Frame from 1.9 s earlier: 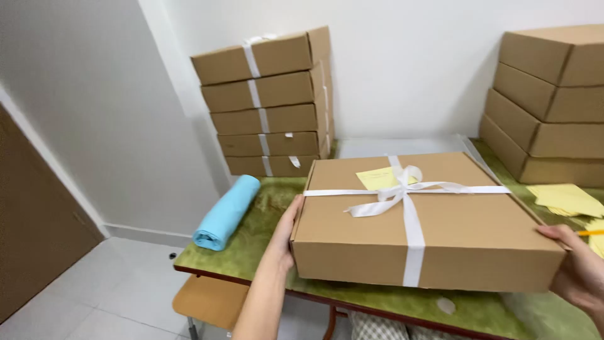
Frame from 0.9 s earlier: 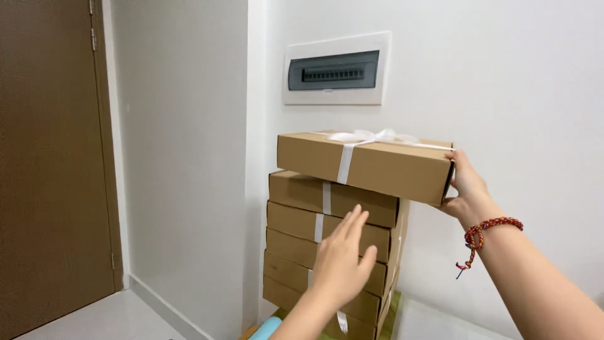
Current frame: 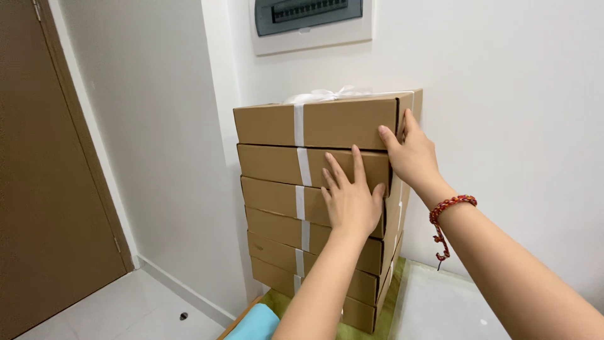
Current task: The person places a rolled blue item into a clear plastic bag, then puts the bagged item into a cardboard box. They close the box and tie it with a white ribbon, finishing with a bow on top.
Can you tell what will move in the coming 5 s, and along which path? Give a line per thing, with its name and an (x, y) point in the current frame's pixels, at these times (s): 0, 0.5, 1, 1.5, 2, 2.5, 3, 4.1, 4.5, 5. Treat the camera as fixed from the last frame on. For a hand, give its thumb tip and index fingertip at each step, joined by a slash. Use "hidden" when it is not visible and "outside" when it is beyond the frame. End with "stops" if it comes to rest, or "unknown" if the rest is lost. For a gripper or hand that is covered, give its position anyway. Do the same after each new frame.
cardboard box with white ribbon bow and yellow note: (326, 119) (438, 165) stops
clear plastic zip bag: (448, 307) (448, 307) (448, 307) (448, 307) outside outside outside outside outside outside
left hand: (381, 189)/(353, 150) (422, 310)/(395, 262) outside outside outside outside outside outside outside outside
right hand: (381, 130)/(409, 112) outside/(478, 336) outside outside outside outside outside outside outside outside

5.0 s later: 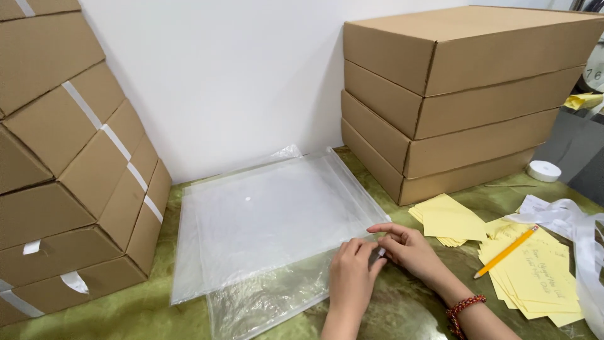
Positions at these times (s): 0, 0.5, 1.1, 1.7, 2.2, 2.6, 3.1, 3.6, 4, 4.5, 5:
left hand: (382, 262)/(375, 246) (373, 251)/(372, 255) (357, 257)/(355, 261) (258, 315)/(258, 323) (245, 327)/(232, 310) (261, 325)/(258, 309) (252, 324)/(261, 310) (244, 322)/(248, 279) (234, 316)/(243, 280) (246, 323)/(257, 280) (255, 327)/(260, 280)
right hand: (378, 241)/(367, 233) (379, 244)/(363, 229) (390, 236)/(391, 219) (389, 236)/(393, 219) (386, 237)/(386, 225) (390, 237)/(385, 226) (348, 270)/(343, 260) (291, 282)/(289, 254) (255, 244)/(265, 198) (246, 249)/(250, 210) (293, 322)/(276, 280)

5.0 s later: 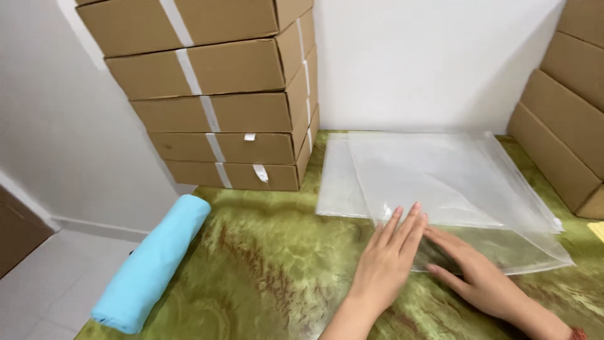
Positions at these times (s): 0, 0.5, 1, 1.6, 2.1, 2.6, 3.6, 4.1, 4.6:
rolled light blue cloth: (154, 262) (154, 262) (182, 266) (441, 236) (447, 260) (457, 277) (472, 313) (460, 243) (483, 226)
clear plastic zip bag: (444, 198) (414, 206) (414, 206) (414, 206) (414, 206) (443, 191) (443, 191) (450, 187) (458, 189)
left hand: (397, 257)/(422, 218) (178, 228)/(156, 220) (194, 265)/(165, 258) (443, 238)/(424, 222) (432, 254)/(416, 260) (395, 248)/(401, 241) (367, 254)/(391, 208) (376, 257)/(421, 215) (408, 253)/(438, 222)
right hand: (427, 272)/(420, 230) (418, 274)/(409, 255) (420, 274)/(407, 260) (484, 232)/(433, 233) (454, 253)/(438, 242) (462, 258)/(444, 259) (473, 305)/(445, 303) (482, 235)/(467, 231) (486, 232)/(513, 220)

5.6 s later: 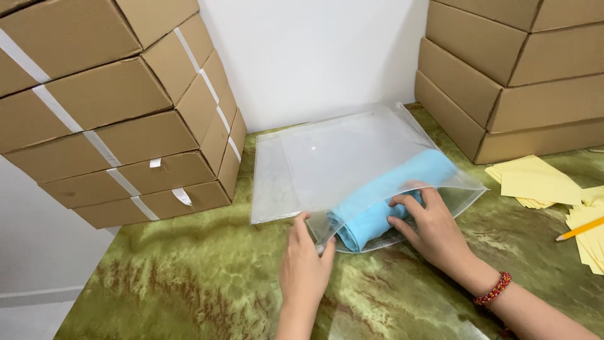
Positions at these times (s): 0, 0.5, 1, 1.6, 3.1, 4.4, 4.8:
rolled light blue cloth: (389, 196) (378, 197) (376, 194) (347, 169) (304, 126) (310, 125) (310, 125)
clear plastic zip bag: (368, 168) (360, 167) (361, 168) (348, 168) (330, 169) (335, 183) (341, 183)
left hand: (330, 240)/(309, 218) (320, 240)/(317, 229) (317, 245)/(316, 240) (320, 246)/(317, 244) (312, 235)/(300, 196) (299, 258)/(302, 232) (288, 247)/(288, 232)
right hand: (392, 219)/(394, 204) (381, 233)/(376, 223) (378, 242)/(365, 220) (348, 210)/(335, 190) (305, 150)/(302, 136) (390, 236)/(390, 245) (432, 208)/(434, 187)

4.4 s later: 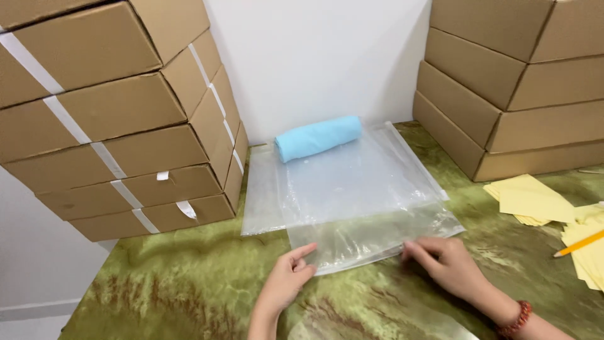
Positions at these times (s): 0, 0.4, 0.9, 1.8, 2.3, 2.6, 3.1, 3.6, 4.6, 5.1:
rolled light blue cloth: (318, 138) (318, 138) (318, 138) (321, 130) (326, 143) (325, 144) (331, 154) (334, 167) stops
clear plastic zip bag: (349, 194) (354, 194) (354, 190) (354, 187) (360, 205) (360, 209) (362, 221) (363, 236) stops
left hand: (317, 268)/(316, 242) (304, 257)/(303, 241) (289, 228)/(283, 218) (281, 203)/(285, 210) (273, 202)/(275, 204) (283, 202)/(277, 199) (282, 202)/(270, 190) (288, 193)/(274, 181) (335, 213)/(329, 196) (333, 224)/(320, 205)
right hand: (406, 246)/(405, 255) (442, 219)/(443, 198) (435, 208)/(434, 193) (413, 163)/(413, 173) (426, 164)/(423, 174) (412, 172)/(410, 170) (418, 173)/(415, 161) (407, 171)/(406, 165) (347, 208)/(342, 191) (361, 215)/(365, 195)

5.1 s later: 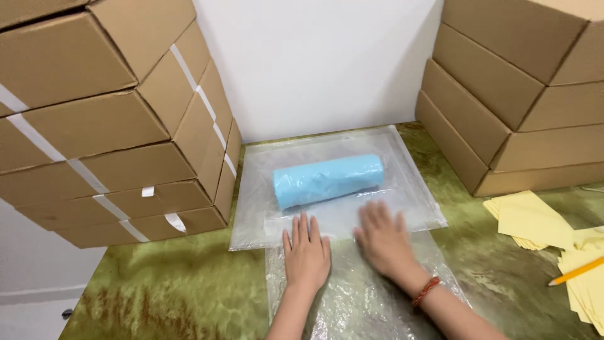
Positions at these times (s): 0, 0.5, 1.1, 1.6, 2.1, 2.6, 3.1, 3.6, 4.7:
clear plastic zip bag: (351, 260) (351, 260) (358, 268) (360, 260) (351, 255) (351, 252) (347, 247) (343, 240) (348, 212)
left hand: (325, 238)/(313, 217) (299, 257)/(290, 232) outside/(285, 274) (305, 290)/(307, 286) (289, 281)/(294, 286) (286, 281)/(293, 289) (263, 272)/(271, 274) (220, 272)/(246, 295) (245, 178)/(253, 182)
right hand: (354, 232)/(359, 208) (411, 250)/(418, 219) (431, 253)/(428, 226) (383, 265)/(367, 247) (300, 284)/(300, 280) (311, 289)/(315, 284) (350, 303)/(353, 298) (494, 286)/(485, 297) (422, 160)/(407, 178)

